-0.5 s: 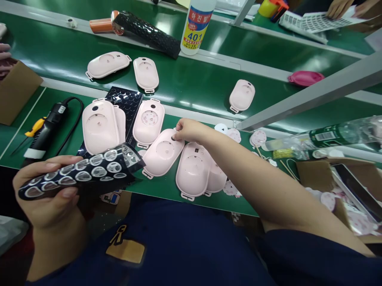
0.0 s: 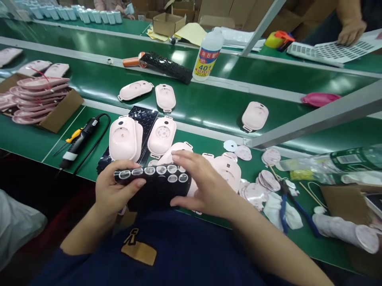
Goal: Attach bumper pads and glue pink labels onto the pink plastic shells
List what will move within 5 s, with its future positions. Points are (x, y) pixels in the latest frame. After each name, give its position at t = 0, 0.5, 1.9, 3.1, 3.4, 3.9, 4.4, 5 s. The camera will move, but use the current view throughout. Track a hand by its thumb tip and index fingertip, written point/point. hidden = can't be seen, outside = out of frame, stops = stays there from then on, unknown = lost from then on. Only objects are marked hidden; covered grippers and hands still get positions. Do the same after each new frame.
black sheet of bumper pads: (154, 184) (184, 187) (213, 229) (142, 184) (143, 182) (142, 180) stops
small black bumper pad: hidden hidden (231, 220) (205, 163) stops
left hand: (144, 178)/(137, 165) (169, 192)/(167, 167) (193, 237)/(214, 243) (137, 185)/(133, 179) (139, 182)/(135, 178) (137, 179)/(133, 175) (137, 176)/(133, 174) (138, 175)/(136, 173)
right hand: (172, 198)/(173, 161) (198, 199)/(203, 178) (236, 228)/(241, 237) (207, 163)/(209, 164) (208, 162)/(210, 164) (207, 163)/(209, 165) (209, 165)/(210, 164) (211, 166)/(210, 164)

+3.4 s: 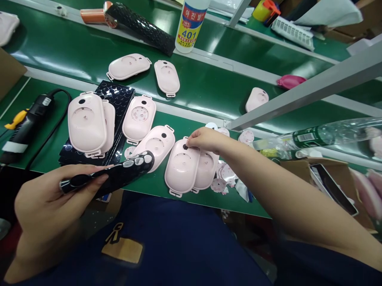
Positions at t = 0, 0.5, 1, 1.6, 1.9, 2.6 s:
black sheet of bumper pads: (110, 175) (110, 172) (110, 171) (111, 171) (140, 174) (161, 191)
left hand: (105, 175)/(99, 171) (102, 172)/(97, 168) (101, 169)/(97, 166) (104, 167)/(100, 164) (129, 175)/(132, 171) (153, 178)/(153, 178)
right hand: (188, 146)/(189, 147) (187, 147)/(188, 148) (188, 148)/(190, 148) (191, 150)/(190, 148) (162, 150)/(161, 153) (174, 201)/(174, 207)

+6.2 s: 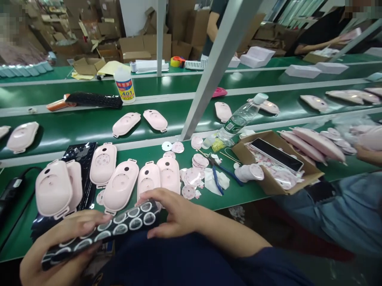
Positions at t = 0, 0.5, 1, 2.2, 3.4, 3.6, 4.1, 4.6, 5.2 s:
black sheet of bumper pads: (104, 232) (225, 191) (245, 191) (150, 198) (97, 218) (99, 216) (99, 214) (99, 216) (98, 218)
pink plastic shell: (126, 124) (132, 120) (132, 118) (120, 183) stops
right hand: (149, 242)/(138, 201) (233, 194)/(229, 187) (244, 194)/(243, 189) (168, 199)/(158, 201) (128, 175)/(131, 175) (129, 176)/(132, 175) (130, 176)/(133, 176) (131, 176)/(133, 175) (131, 176)/(133, 172)

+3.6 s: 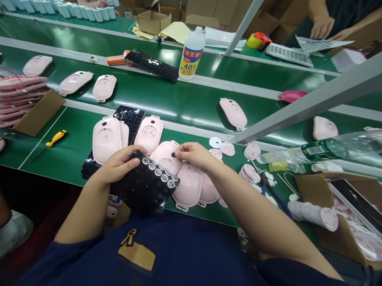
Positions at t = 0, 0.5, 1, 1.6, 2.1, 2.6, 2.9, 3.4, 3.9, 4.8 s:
black sheet of bumper pads: (146, 184) (147, 183) (147, 184) (145, 185) (146, 193) (120, 159) (182, 152) (229, 192) (222, 195) (217, 188)
pink plastic shell with label: (149, 133) (149, 133) (149, 133) (149, 133) (149, 133) (149, 133) (150, 133) (151, 133) (173, 122) (225, 97)
left hand: (139, 160)/(146, 153) (140, 160)/(146, 153) (140, 161)/(145, 155) (139, 163)/(144, 155) (134, 174)/(141, 163) (80, 170)/(64, 138) (158, 156)/(145, 132) (165, 134)/(152, 124) unknown
right hand: (175, 156)/(178, 157) (177, 157)/(178, 157) (176, 157)/(179, 157) (175, 157)/(180, 154) (171, 155)/(178, 149) (205, 173)/(206, 171) (245, 227)/(246, 205) (242, 223)/(231, 213) (241, 226)/(230, 220) (235, 217)/(224, 213)

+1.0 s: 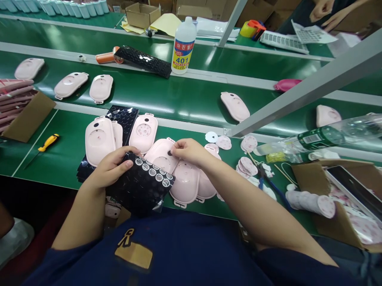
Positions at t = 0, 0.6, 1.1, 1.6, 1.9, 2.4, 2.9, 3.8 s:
black sheet of bumper pads: (141, 184) (140, 186) (140, 194) (109, 161) (172, 150) (225, 187) (218, 190) (214, 184)
pink plastic shell with label: (143, 132) (143, 132) (143, 132) (143, 132) (144, 132) (145, 132) (166, 119) (216, 90)
left hand: (133, 161)/(139, 155) (132, 164)/(138, 155) (127, 176)/(134, 163) (61, 177)/(45, 143) (145, 156)/(131, 132) (158, 132)/(146, 122) unknown
right hand: (171, 155)/(174, 155) (171, 155)/(175, 151) (166, 153)/(173, 147) (200, 169)/(201, 167) (241, 221)/(242, 199) (239, 217)/(228, 208) (238, 219)/(227, 214) (233, 211)/(222, 208)

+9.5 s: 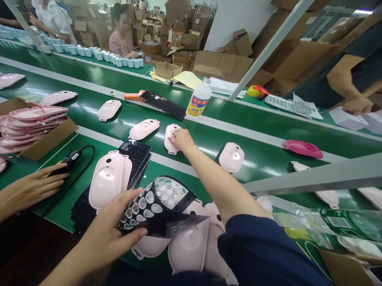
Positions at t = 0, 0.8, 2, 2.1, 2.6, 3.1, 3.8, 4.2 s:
black sheet of bumper pads: (158, 208) (151, 208) (142, 208) (144, 214) (144, 223) (156, 230) (146, 224) (146, 228)
round pink label: (174, 137) (180, 136) (194, 140) stops
round pink label: hidden hidden (243, 227) (243, 227) (240, 224) (206, 171) (166, 135) (168, 135)
left hand: (138, 223)/(139, 192) (130, 220)/(132, 193) (134, 221)/(130, 199) (132, 225)/(128, 201) (130, 241)/(126, 209) (129, 241)/(133, 207) (118, 241)/(122, 206) (119, 247)/(123, 210)
right hand: (171, 138)/(172, 135) (184, 135)/(180, 136) (253, 238)/(231, 224) (253, 239)/(231, 223) (240, 230)/(232, 226) (210, 170)/(200, 165) (167, 139)/(164, 137) (170, 139)/(168, 139)

